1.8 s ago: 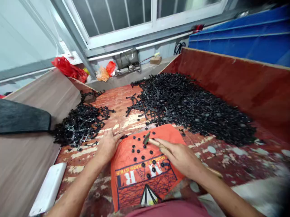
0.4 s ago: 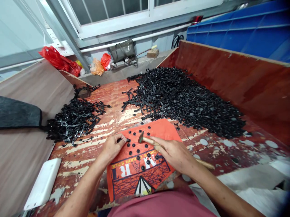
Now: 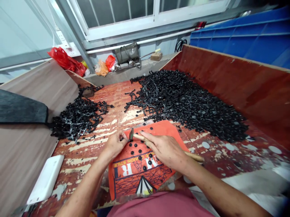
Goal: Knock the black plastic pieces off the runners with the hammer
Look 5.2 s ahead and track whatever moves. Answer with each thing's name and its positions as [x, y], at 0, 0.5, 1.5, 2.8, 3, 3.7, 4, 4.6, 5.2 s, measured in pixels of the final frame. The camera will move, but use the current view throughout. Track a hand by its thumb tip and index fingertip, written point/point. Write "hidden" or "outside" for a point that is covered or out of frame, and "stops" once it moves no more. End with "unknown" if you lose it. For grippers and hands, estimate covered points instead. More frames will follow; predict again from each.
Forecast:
small hammer with wooden handle: [144, 139] [143, 140] [139, 133] [151, 140] [153, 141] [145, 143] [142, 143] [143, 138] [153, 148]
black plastic runner with round pieces: [124, 139] [124, 139] [127, 140] [123, 145] [125, 145] [124, 147] [124, 147] [122, 143] [123, 156]
left hand: [127, 139]/[126, 140] [129, 140]/[126, 140] [123, 141]/[123, 139] [124, 143]/[120, 152] [125, 144]/[123, 153] [127, 143]/[125, 153] [126, 144]/[124, 155] [123, 142]/[125, 149] [130, 153]/[127, 154]
right hand: [148, 141]/[140, 132] [147, 142]/[139, 132] [138, 140]/[137, 140] [152, 145]/[148, 144] [154, 146]/[151, 146] [149, 146]/[139, 135] [146, 148]/[138, 137] [147, 142]/[138, 131] [156, 150]/[145, 142]

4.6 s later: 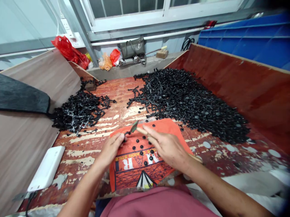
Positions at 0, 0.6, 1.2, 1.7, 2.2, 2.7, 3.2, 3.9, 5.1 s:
small hammer with wooden handle: [146, 133] [156, 143] [149, 147] [154, 142] [148, 149] [144, 148] [163, 139] [155, 139] [142, 137]
black plastic runner with round pieces: [125, 137] [125, 149] [128, 150] [129, 152] [129, 152] [129, 152] [130, 140] [132, 139] [136, 149]
left hand: [126, 136]/[127, 142] [133, 147]/[130, 147] [136, 146]/[132, 147] [135, 148]/[130, 147] [136, 148]/[130, 148] [134, 148]/[130, 147] [135, 139]/[128, 135] [139, 138]/[130, 136] [132, 142]/[125, 140]
right hand: [150, 137]/[142, 126] [159, 146]/[149, 137] [153, 151]/[145, 141] [157, 145]/[148, 135] [152, 151]/[144, 140] [148, 152]/[141, 141] [166, 142]/[157, 130] [159, 145]/[150, 132] [143, 143]/[143, 145]

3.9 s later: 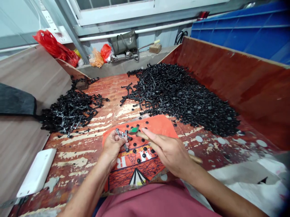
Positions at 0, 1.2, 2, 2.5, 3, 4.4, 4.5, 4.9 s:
small hammer with wooden handle: [146, 137] [133, 135] [158, 137] [151, 138] [147, 138] [162, 135] [162, 135] [159, 136]
black plastic runner with round pieces: [124, 139] [126, 149] [125, 145] [125, 143] [125, 143] hidden hidden hidden
left hand: [130, 137]/[122, 135] [122, 141]/[116, 140] unknown
right hand: [151, 143]/[141, 130] [134, 142]/[134, 144] [159, 141]/[151, 131] [154, 141]/[144, 131] [151, 142]/[141, 131] [165, 138]/[158, 127] [165, 138]/[156, 127] [163, 140]/[155, 130]

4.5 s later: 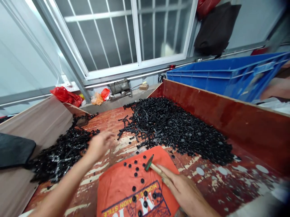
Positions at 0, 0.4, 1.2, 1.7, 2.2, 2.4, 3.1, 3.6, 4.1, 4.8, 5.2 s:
small hammer with wooden handle: [160, 172] [158, 173] [148, 161] [136, 175] [152, 162] [157, 166] [157, 165] [136, 159] [136, 162] [145, 158] [145, 159]
black plastic runner with round pieces: hidden [135, 135] [135, 172] [129, 194] [117, 163] [122, 163] [120, 164] [119, 164] [118, 165] [122, 163] [122, 163]
left hand: [111, 138]/[113, 136] [138, 135]/[136, 129] [123, 173]/[114, 165] [135, 198]/[140, 186] [119, 163]/[117, 170] [120, 163]/[120, 169] [121, 165]/[122, 169] unknown
right hand: [164, 175]/[154, 163] [163, 178]/[153, 167] [146, 173]/[146, 174] [133, 193]/[135, 191] [153, 169]/[149, 167] [159, 171]/[156, 171] [159, 170]/[155, 170] [139, 164]/[130, 153] [139, 165]/[132, 154] [147, 161]/[139, 151] [147, 162]/[139, 152]

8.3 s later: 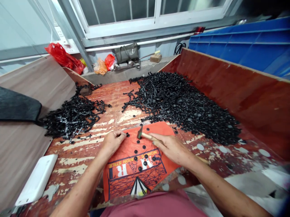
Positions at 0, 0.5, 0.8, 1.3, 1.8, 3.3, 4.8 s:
small hammer with wooden handle: [152, 139] [150, 139] [151, 139] [149, 137] [140, 135] [131, 133] [139, 147]
black plastic runner with round pieces: [123, 135] [125, 136] [125, 135] [125, 136] [122, 136] [117, 144] [128, 133]
left hand: [125, 136]/[126, 139] [125, 136]/[126, 140] [125, 134]/[126, 138] [125, 136]/[126, 139] [125, 136]/[126, 140] [116, 144]/[109, 136] [125, 142]/[123, 137]
right hand: [154, 140]/[144, 133] [154, 141]/[145, 133] [154, 141]/[145, 133] [151, 139]/[142, 131] [143, 137]/[136, 127] [131, 137]/[130, 139] [145, 146]/[137, 146]

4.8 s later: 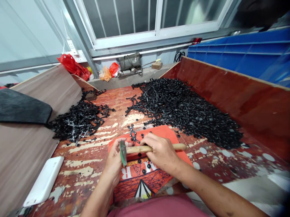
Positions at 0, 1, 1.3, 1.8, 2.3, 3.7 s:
small hammer with wooden handle: [143, 149] [139, 173] [142, 170] [138, 168] [137, 168] [156, 160]
black plastic runner with round pieces: [133, 135] [126, 150] [125, 149] [134, 150] [132, 151] [127, 137]
left hand: [131, 143]/[127, 139] [130, 138]/[129, 145] [130, 140]/[131, 149] [138, 153]/[132, 163] [136, 153]/[134, 158] [128, 134]/[125, 139]
right hand: [149, 148]/[142, 148] [145, 169]/[138, 168] [149, 164]/[137, 159] [142, 157]/[137, 158] [138, 155]/[138, 157] [157, 161]/[146, 156]

